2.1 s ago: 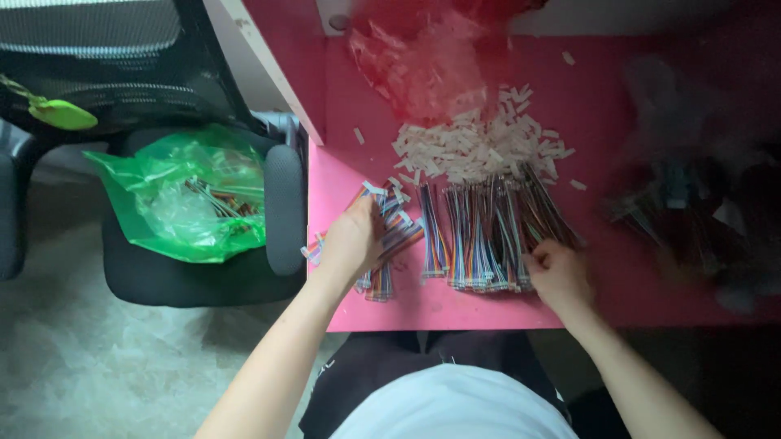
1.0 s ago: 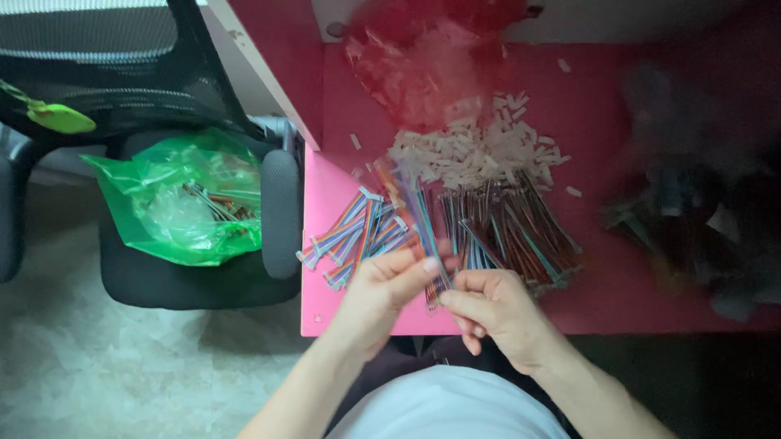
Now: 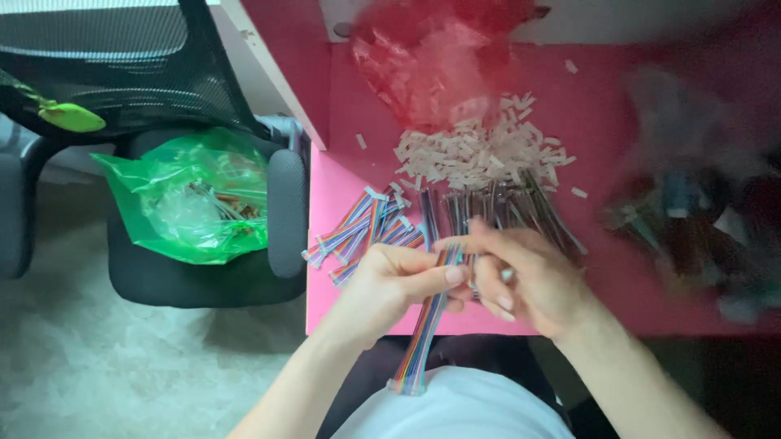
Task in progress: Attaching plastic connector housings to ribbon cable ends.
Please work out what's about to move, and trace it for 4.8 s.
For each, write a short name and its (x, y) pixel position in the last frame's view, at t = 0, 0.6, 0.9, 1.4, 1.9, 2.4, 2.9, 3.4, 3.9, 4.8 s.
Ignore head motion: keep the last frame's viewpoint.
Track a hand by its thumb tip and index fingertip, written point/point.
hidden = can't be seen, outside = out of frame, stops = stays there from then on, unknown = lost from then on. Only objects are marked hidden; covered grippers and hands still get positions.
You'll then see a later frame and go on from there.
rainbow ribbon cable: (426, 321) (422, 330) (402, 324) (393, 346) (381, 347) (383, 347) (382, 348) (378, 342) (385, 331) (362, 246)
left hand: (451, 273)/(461, 277) (447, 282)/(459, 288) (437, 268)/(445, 281) (441, 312)/(454, 313) (440, 329)/(443, 342) (440, 323)/(444, 334) (441, 322)/(434, 337) (428, 309)/(438, 325) (434, 300)/(421, 325) (370, 232)/(368, 224)
right hand: (483, 224)/(445, 253) (463, 240)/(493, 288) (450, 244)/(431, 258) (466, 290)/(448, 282) (476, 313)/(458, 309) (475, 305)/(459, 304) (459, 305)/(449, 300) (451, 297)/(443, 294) (447, 293)/(436, 291) (437, 173)/(441, 124)

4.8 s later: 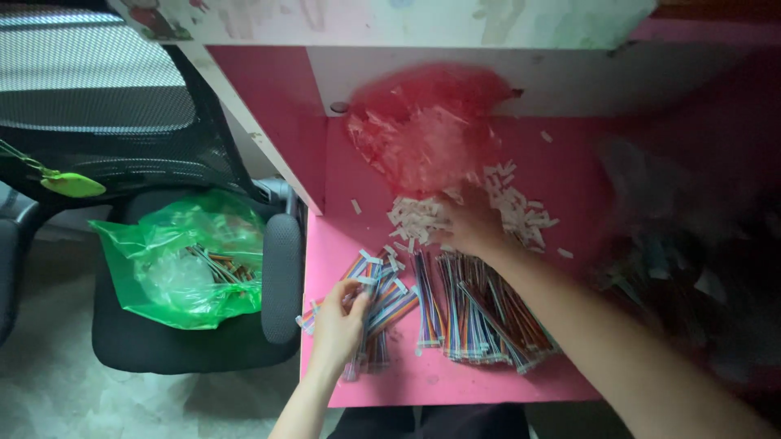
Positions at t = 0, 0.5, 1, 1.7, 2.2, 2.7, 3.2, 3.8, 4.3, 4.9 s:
rainbow ribbon cable: (359, 326) (367, 297) (359, 332) stops
rainbow ribbon cable: hidden hidden hidden (462, 317) (445, 292) (411, 337) (415, 402) (403, 384) (405, 393) (403, 398)
handful of white connector housings: (458, 198) (471, 193) (542, 231) (494, 358) (486, 355) (474, 396) (494, 359) (486, 361) (492, 377) (488, 357)
left hand: (364, 292)/(362, 283) (373, 299)/(368, 285) (501, 345)/(513, 325) (448, 326)/(443, 308) (452, 348)/(468, 342) (387, 270)/(407, 272) (446, 351)/(457, 350) (438, 338)/(454, 347) (437, 357)/(450, 359) (436, 371)/(447, 374)
right hand: (429, 232)/(432, 186) (458, 195)/(453, 191) (541, 199)/(530, 198) (453, 365)/(454, 371) (455, 357)/(457, 370) (442, 404)/(436, 415) (451, 313)/(448, 337) (448, 312)/(439, 319) (463, 335)/(430, 328) (459, 349)/(438, 342)

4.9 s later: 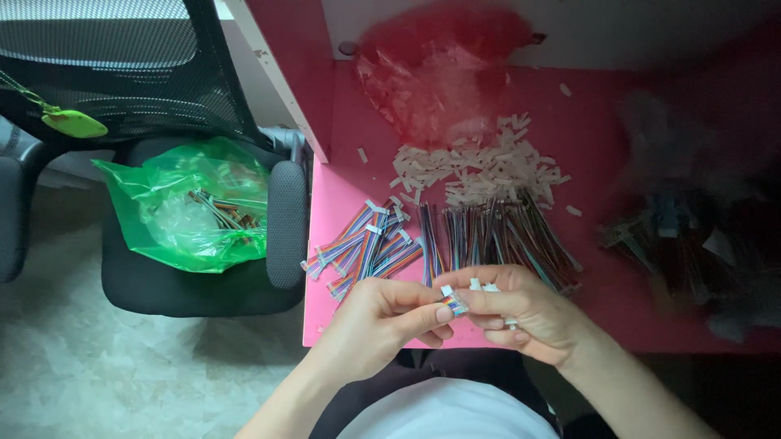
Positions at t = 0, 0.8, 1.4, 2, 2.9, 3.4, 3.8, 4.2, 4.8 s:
rainbow ribbon cable: (409, 335) (393, 343) (394, 345) (382, 334) (389, 327) (397, 325) (403, 315) (387, 279) (391, 264)
handful of white connector housings: (493, 300) (504, 310) (506, 309) (489, 281) (473, 283) (475, 288) (477, 283) (503, 264) (522, 301)
left hand: (443, 309)/(453, 313) (442, 318)/(445, 332) (440, 317)/(443, 330) (429, 295)/(429, 312) (429, 307)/(423, 321) (431, 310)/(419, 330) (429, 302)/(416, 320) (415, 262)/(410, 277) (454, 297)/(459, 281)
right hand: (465, 292)/(444, 287) (478, 303)/(456, 298) (478, 301)/(454, 298) (459, 284)/(437, 278) (438, 299)/(432, 294) (437, 301)/(431, 296) (446, 286)/(439, 281) (476, 255)/(471, 252) (497, 266)/(488, 294)

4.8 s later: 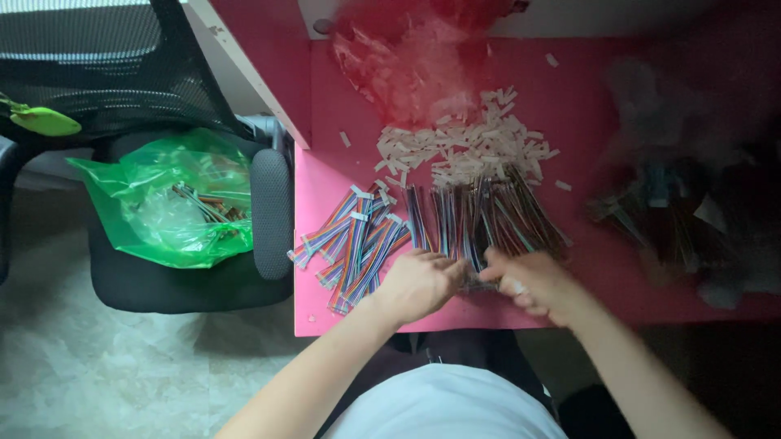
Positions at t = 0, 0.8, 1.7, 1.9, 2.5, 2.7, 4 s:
rainbow ribbon cable: (476, 238) (410, 266) (410, 306) (409, 316) (389, 328) (400, 336) (372, 345)
handful of white connector housings: (517, 288) (476, 322) (486, 288) (486, 287) (486, 292) (486, 305) (493, 299)
left hand: (449, 286)/(454, 270) (385, 202)/(402, 206) (431, 266)/(446, 269) (433, 271)/(450, 270) (422, 278)/(438, 283) (435, 297)/(449, 303) (426, 322)/(432, 331)
right hand: (492, 253)/(484, 282) (439, 331)/(452, 345) (456, 244)/(446, 259) (457, 242)/(447, 260) (470, 263)/(448, 261) (459, 271)/(440, 272) (462, 298)/(445, 292)

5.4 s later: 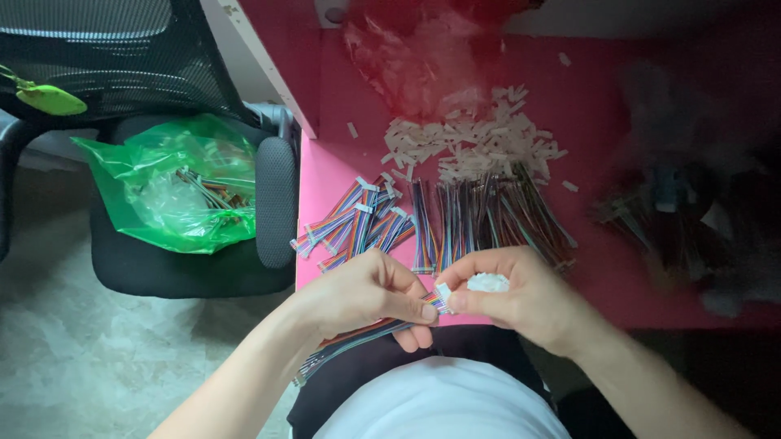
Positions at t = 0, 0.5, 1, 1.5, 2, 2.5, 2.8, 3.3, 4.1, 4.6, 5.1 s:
rainbow ribbon cable: (367, 337) (367, 343) (372, 328) (378, 326) (380, 268) (389, 230) stops
rainbow ribbon cable: hidden hidden hidden hidden hidden hidden (481, 216) (480, 239) (427, 265) (418, 321) (394, 311)
handful of white connector housings: (488, 283) (475, 293) (470, 285) (475, 278) (502, 260) (538, 275) (534, 289) (527, 314) (488, 319) (506, 277) (486, 271)
left hand: (431, 314)/(428, 322) (430, 313)/(424, 326) (426, 310)/(417, 331) (426, 292)/(428, 313) (404, 256)/(405, 266) (457, 256)/(453, 244) (474, 272)/(459, 259) (475, 282)/(461, 253) (406, 204)/(426, 205) (450, 261)/(466, 265) (430, 257)/(445, 254)
right hand: (451, 297)/(442, 288) (443, 300)/(436, 294) (435, 299)/(431, 294) (440, 285)/(434, 281) (476, 268)/(473, 255) (519, 233)/(502, 247) (487, 249)/(484, 265) (490, 279)/(488, 291) (449, 334)/(449, 346) (465, 226)/(455, 253) (478, 242)/(450, 240)

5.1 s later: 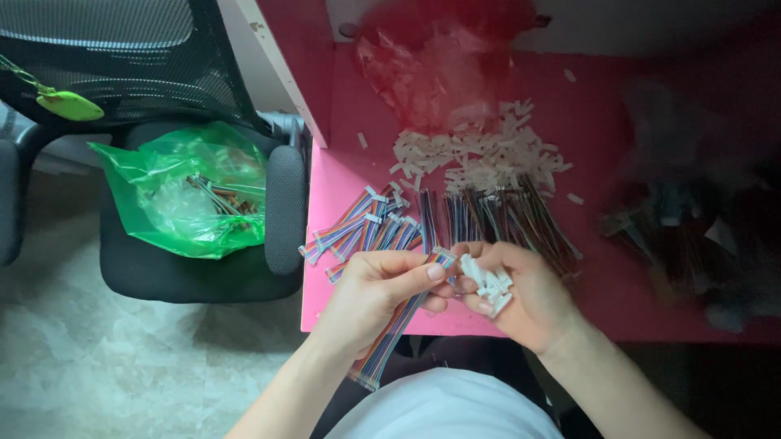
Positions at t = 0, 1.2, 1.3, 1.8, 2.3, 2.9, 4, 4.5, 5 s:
rainbow ribbon cable: (399, 321) (375, 340) (376, 340) (373, 338) (373, 339) (371, 339) (381, 330) (395, 318) (375, 256)
handful of white connector housings: (489, 284) (518, 312) (518, 312) (520, 309) (520, 312) (517, 300) (487, 303) (490, 309) (550, 267)
left hand: (437, 269)/(450, 266) (437, 317)/(442, 326) (436, 317)/(441, 327) (437, 314)/(440, 325) (436, 312)/(440, 325) (438, 311)/(440, 323) (431, 320)/(422, 336) (437, 300)/(424, 307) (399, 248)/(397, 223)
right hand: (483, 255)/(455, 252) (477, 301)/(459, 300) (477, 301)/(459, 299) (477, 296)/(460, 293) (475, 297)/(459, 292) (473, 296)/(456, 293) (447, 312)/(439, 308) (451, 290)/(441, 288) (552, 225)/(530, 240)

